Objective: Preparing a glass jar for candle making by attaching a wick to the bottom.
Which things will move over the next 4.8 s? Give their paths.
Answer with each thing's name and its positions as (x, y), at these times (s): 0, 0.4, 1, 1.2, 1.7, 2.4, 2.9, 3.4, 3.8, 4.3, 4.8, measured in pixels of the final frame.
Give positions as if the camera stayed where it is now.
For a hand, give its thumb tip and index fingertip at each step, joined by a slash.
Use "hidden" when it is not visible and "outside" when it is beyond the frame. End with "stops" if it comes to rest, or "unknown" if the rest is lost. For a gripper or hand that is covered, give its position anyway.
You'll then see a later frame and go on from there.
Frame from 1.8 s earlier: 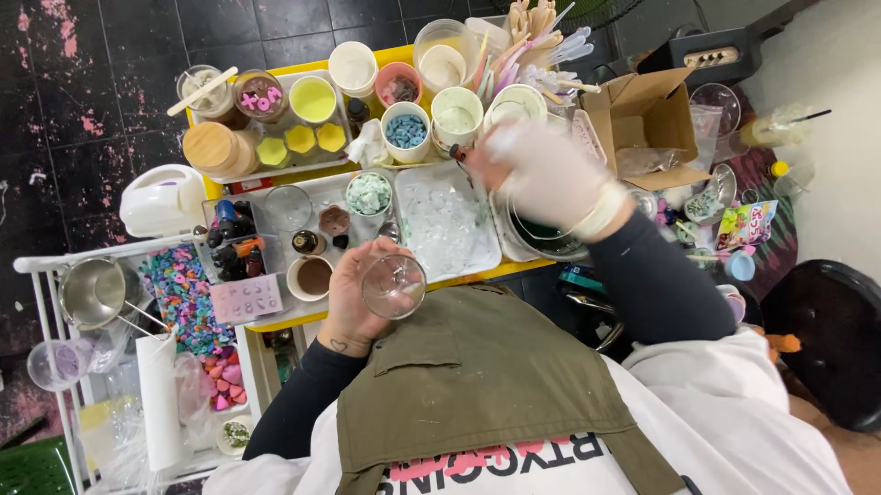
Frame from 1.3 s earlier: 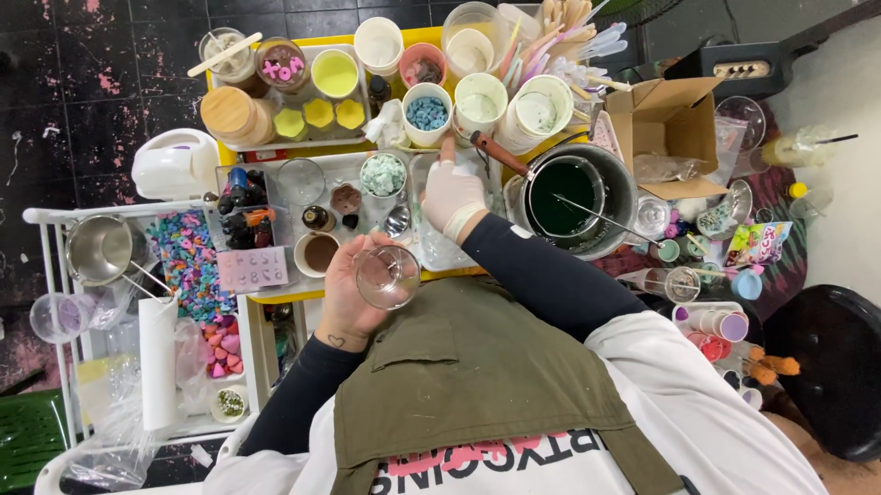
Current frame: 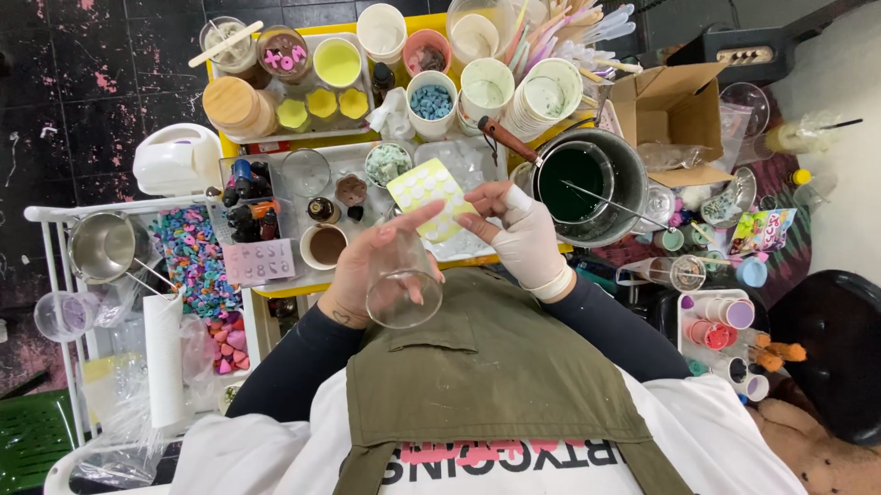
clear glass jar: (402, 282) (424, 281) (423, 285) (423, 284) (426, 285) (431, 285) (417, 280) (380, 270) (372, 274) (384, 255) (425, 255)
yellow sheet of adhesive dots: (431, 199) (438, 203) (446, 216) (448, 220) (442, 214) (443, 220) (427, 213) (396, 128) (387, 111) stops
small white adhesive dot: hidden hidden hidden hidden (473, 208) (459, 216) (449, 221) (439, 199) (432, 182) (424, 163) (444, 201)
left hand: (385, 226)/(440, 204) (406, 229)/(451, 218) (407, 229)/(451, 227) (405, 229)/(450, 227) (403, 229)/(450, 223) (412, 230)/(453, 225) (386, 221)/(440, 214) (342, 229)/(387, 209) (335, 232)/(383, 214) (348, 223)/(392, 211) (393, 208)/(442, 210)
right hand: (464, 219)/(468, 201) (468, 213)/(470, 194) (502, 230)/(478, 214) (496, 225)/(480, 210) (487, 212)/(489, 203) (473, 226)/(467, 217) (475, 236)/(470, 228) (422, 187)/(418, 175) (419, 157)/(422, 150) (431, 168)/(434, 164) (441, 267)/(430, 260)

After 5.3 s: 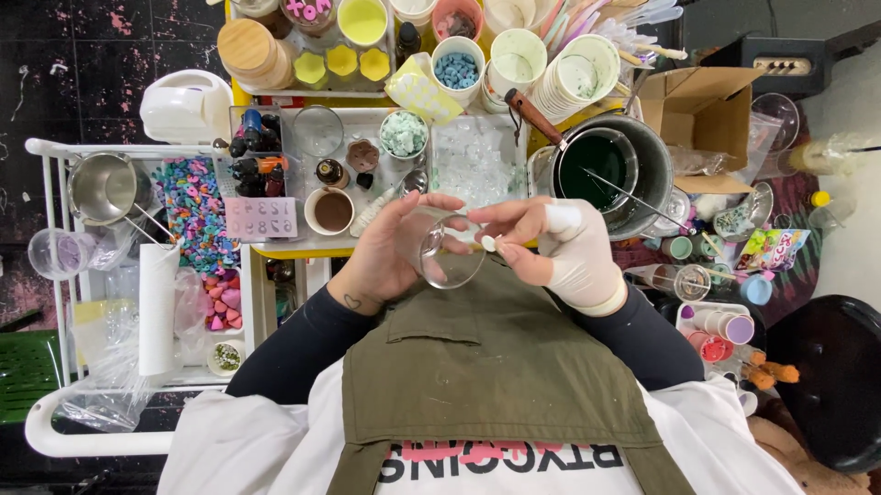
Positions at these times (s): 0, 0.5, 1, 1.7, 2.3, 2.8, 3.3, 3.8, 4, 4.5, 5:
clear glass jar: (443, 246) (443, 248) (439, 249) (435, 257) (441, 253) (434, 229) (433, 228) (436, 230) (440, 230) (456, 229) (459, 231)
small white adhesive dot: (489, 243) (468, 251) hidden hidden hidden hidden (419, 227) (416, 223) (416, 222) hidden hidden
left hand: (409, 189)/(459, 203) (416, 195)/(463, 208) (417, 191)/(464, 210) (418, 189)/(457, 224) (421, 188)/(468, 225) (403, 175)/(449, 194) (404, 183)/(443, 201) (407, 182)/(442, 198) (399, 177)/(441, 193) (393, 187)/(448, 188) (376, 197)/(449, 191)
right hand: (499, 253)/(512, 253) (483, 266)/(484, 256) (471, 272)/(449, 250) (451, 275)/(447, 274) (457, 274)/(438, 258) (440, 281)/(432, 245) (448, 257)/(425, 242) (446, 272)/(431, 236) (451, 281)/(417, 235) (460, 280)/(428, 238) (455, 275)/(432, 248)

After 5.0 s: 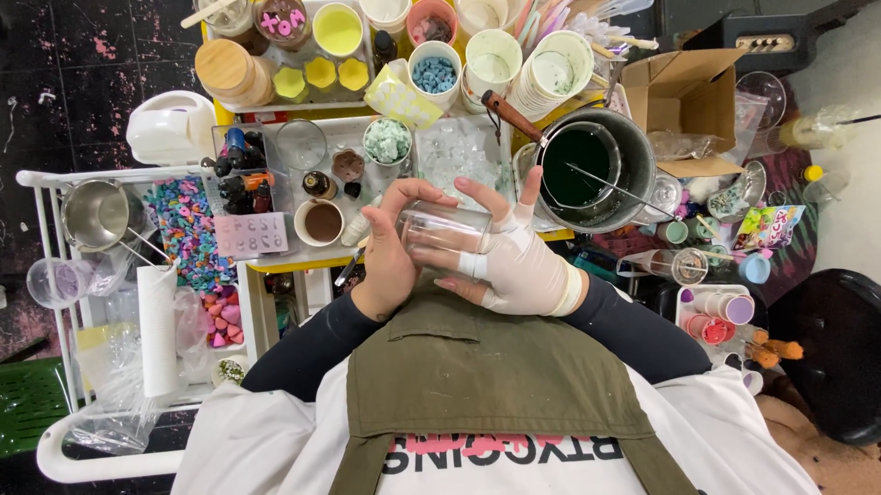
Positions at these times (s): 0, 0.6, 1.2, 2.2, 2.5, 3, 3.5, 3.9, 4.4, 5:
left hand: (361, 208)/(435, 197) (366, 206)/(436, 195) (364, 207)/(433, 192) (367, 205)/(432, 189) (370, 205)/(433, 187) (373, 208)/(434, 185) (372, 208)/(432, 177) (367, 205)/(428, 175) (364, 206)/(423, 171) (374, 212)/(421, 164)
right hand: (445, 279)/(420, 255) (442, 276)/(419, 254) (440, 277)/(417, 255) (440, 281)/(416, 256) (438, 288)/(418, 253) (436, 293)/(414, 256) (435, 291)/(416, 256) (436, 289)/(409, 254) (433, 291)/(408, 255) (428, 305)/(408, 253)

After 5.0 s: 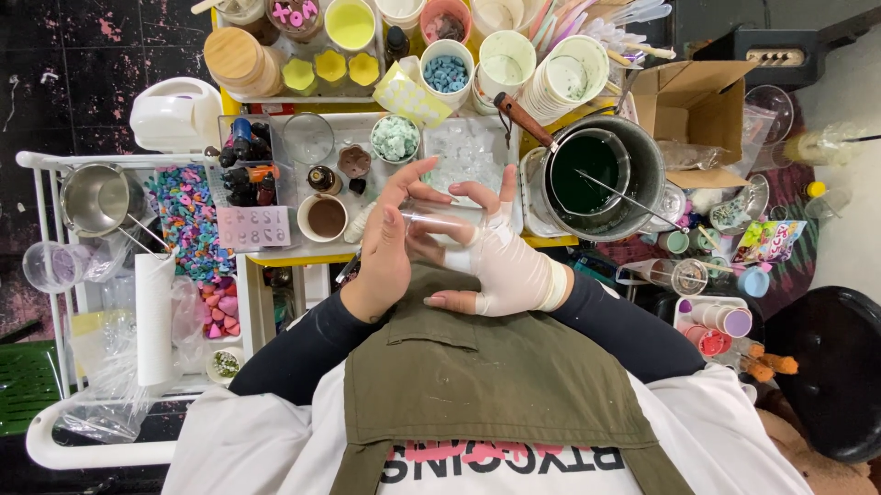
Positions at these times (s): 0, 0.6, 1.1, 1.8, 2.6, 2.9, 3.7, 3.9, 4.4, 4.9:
clear glass jar: (443, 234) (335, 230) (290, 283) (323, 285) (318, 275) (321, 274) (342, 253) (393, 233) (475, 230) (479, 242)
small white adhesive dot: hidden (335, 219) (295, 262) (319, 265) (314, 260) (314, 261) (335, 248) (388, 242) hidden hidden
metal spoon with white handle: (362, 221) (362, 221) (362, 221) (362, 221) (362, 221) (362, 221) (362, 221) (374, 213) (393, 200) (402, 196)
wooden craft stick: hidden (392, 223) (392, 223) (392, 223) (392, 223) (392, 223) (392, 223) (392, 223) (392, 223) (407, 205)
left hand: (382, 208)/(430, 162) (295, 172)/(344, 187) (245, 228)/(298, 239) (285, 225)/(332, 241) (283, 221)/(327, 237) (284, 221)/(327, 235) (307, 210)/(345, 216) (353, 199)/(395, 200) (405, 232)/(403, 219) (385, 212)/(385, 198)
right hand: (432, 304)/(413, 251) (487, 310)/(460, 255) (370, 189)/(354, 154) (391, 136)/(397, 121) (381, 122)/(386, 118) (343, 134)/(344, 121) (369, 157)/(369, 142) (396, 288)/(398, 172) (466, 263)/(489, 191) (475, 272)/(487, 202)

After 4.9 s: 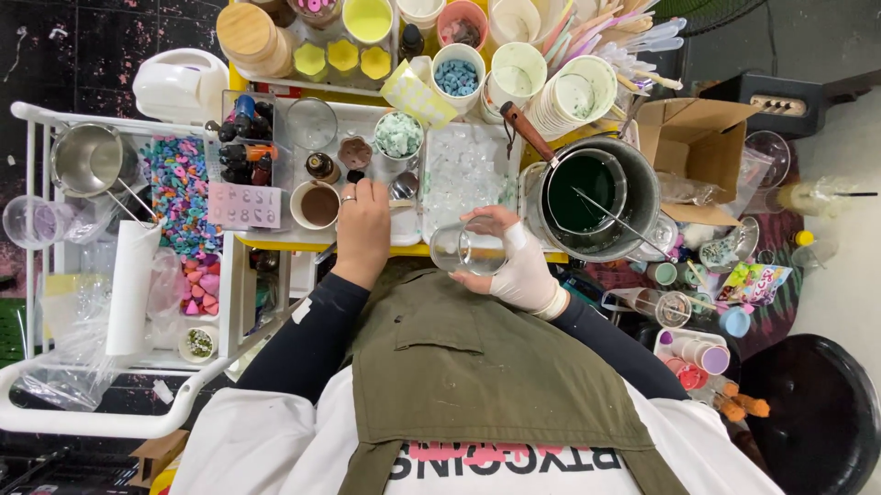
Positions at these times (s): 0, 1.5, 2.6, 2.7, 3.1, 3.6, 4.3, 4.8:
clear glass jar: (465, 249) (416, 220) (384, 211) stops
metal spoon with white handle: (394, 194) (335, 191) (267, 136) (261, 134) (297, 126) (286, 124) (260, 138) (260, 138)
wooden craft stick: (399, 203) (338, 197) (290, 145) (284, 141) hidden hidden hidden (287, 133)
left hand: (377, 208)/(378, 194) (326, 230)/(327, 197) (264, 176)/(268, 138) (253, 158)/(257, 138) (307, 146)/(300, 130) (309, 123)/(310, 123) (294, 163)/(301, 146) (193, 275)/(186, 265)
right hand: (459, 279)/(478, 210) (411, 248)/(411, 188) (392, 242)/(410, 194) (392, 249)/(409, 204) (398, 254)/(402, 222) (420, 246)/(418, 226) (413, 246)/(413, 243) (342, 250)/(346, 261)

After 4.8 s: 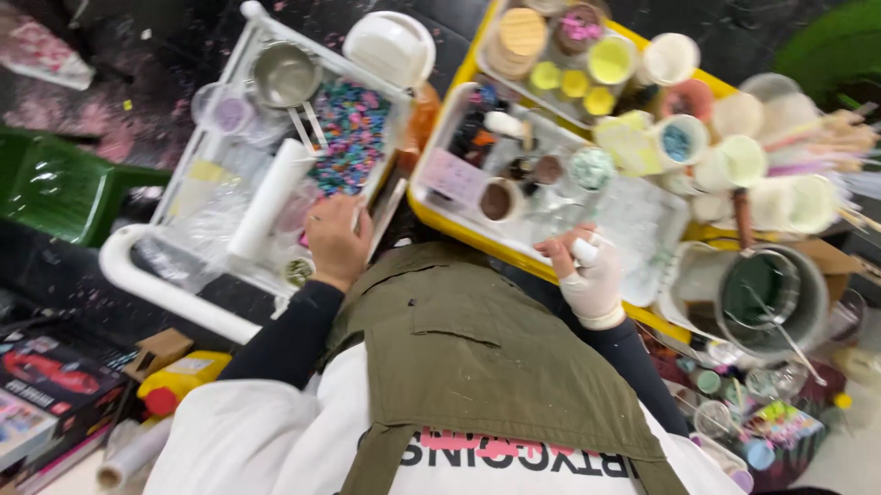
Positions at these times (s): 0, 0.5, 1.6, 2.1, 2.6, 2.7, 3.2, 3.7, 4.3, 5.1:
clear zip bag of wicks: (186, 247) (187, 256) (176, 213) (448, 210) (758, 217) (760, 208) (719, 196) (724, 212) (745, 207) (716, 230)
left hand: (370, 214)/(370, 203) (212, 231)/(184, 230) (191, 199)/(190, 200) (473, 242)/(493, 241) (615, 275)/(571, 171) (608, 270)/(585, 179) (557, 199)/(559, 170) (577, 203)/(579, 176) (602, 202)/(603, 174) (593, 212)/(602, 183)
right hand: (549, 240)/(545, 251) (475, 223)/(473, 231) (478, 217)/(476, 224) (478, 283)/(464, 225) (671, 244)/(689, 209) (669, 236)/(690, 207) (781, 250)/(838, 235) (778, 247)/(792, 251) (772, 244)/(791, 255) (743, 258)/(741, 233)

